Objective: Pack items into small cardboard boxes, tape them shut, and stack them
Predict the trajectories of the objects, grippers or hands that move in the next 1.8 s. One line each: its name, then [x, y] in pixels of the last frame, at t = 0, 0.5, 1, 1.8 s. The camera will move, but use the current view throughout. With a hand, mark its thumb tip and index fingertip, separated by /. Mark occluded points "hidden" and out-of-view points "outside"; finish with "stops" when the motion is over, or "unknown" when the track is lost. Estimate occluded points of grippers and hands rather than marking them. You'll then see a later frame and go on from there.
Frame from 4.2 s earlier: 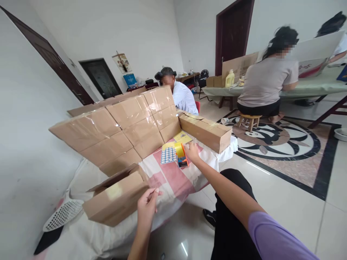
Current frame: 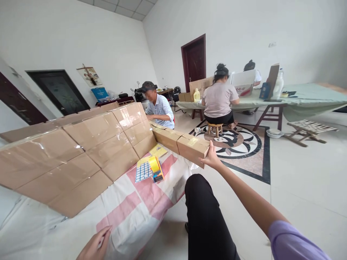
small cardboard box with yellowish patch: [194, 149] [187, 147] stops
right hand: [198, 159]/[211, 141] [191, 155]/[203, 138] [171, 207]/[173, 206] outside

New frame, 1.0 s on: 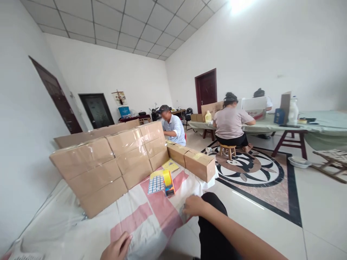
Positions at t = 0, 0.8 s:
left hand: [129, 237]/[130, 246] [115, 244]/[128, 237]
right hand: [181, 224]/[184, 224] outside

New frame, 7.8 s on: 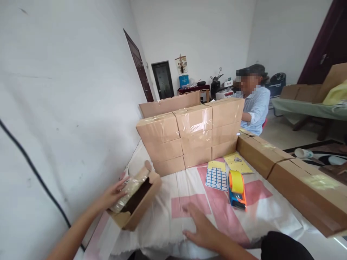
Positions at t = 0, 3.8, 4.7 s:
small cardboard box with tape-covered lid: [136, 197] [173, 229] [173, 223]
white plastic packet: hidden [164, 186] [176, 214]
left hand: [134, 194]/[137, 183] [158, 200]/[159, 188] [151, 193]/[157, 189]
right hand: [186, 237]/[182, 211] [168, 194]/[170, 192] [198, 199]/[197, 183]

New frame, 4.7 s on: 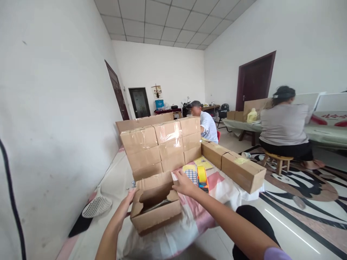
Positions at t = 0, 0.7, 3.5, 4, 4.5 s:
tape dispenser with yellow roll: [202, 178] [202, 178] [205, 182] [223, 170] [214, 177]
strip of clear tape: hidden hidden hidden [212, 187] [206, 184]
left hand: [134, 189]/[139, 188] [139, 193]/[142, 192] [206, 187]/[204, 192] [212, 194]/[207, 202] [211, 186]/[207, 184]
right hand: [174, 186]/[173, 174] [175, 185]/[172, 178] [211, 174]/[203, 177] [233, 162]/[224, 164] [219, 171]/[211, 173]

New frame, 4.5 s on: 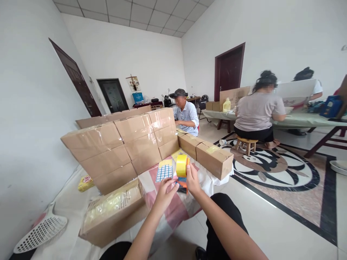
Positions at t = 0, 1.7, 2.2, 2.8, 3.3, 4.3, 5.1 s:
small cardboard box with tape-covered lid: [114, 214] [114, 214] [114, 214] [114, 214] [111, 211] [132, 201] [239, 178]
strip of clear tape: [175, 181] [158, 188] [147, 199] [109, 194] [122, 195] [141, 195] [248, 176]
left hand: [178, 183]/[177, 180] [156, 185]/[158, 185] [148, 201]/[149, 195] [96, 204]/[102, 200] [126, 212]/[129, 201] [131, 224]/[137, 211] [146, 207]/[152, 208]

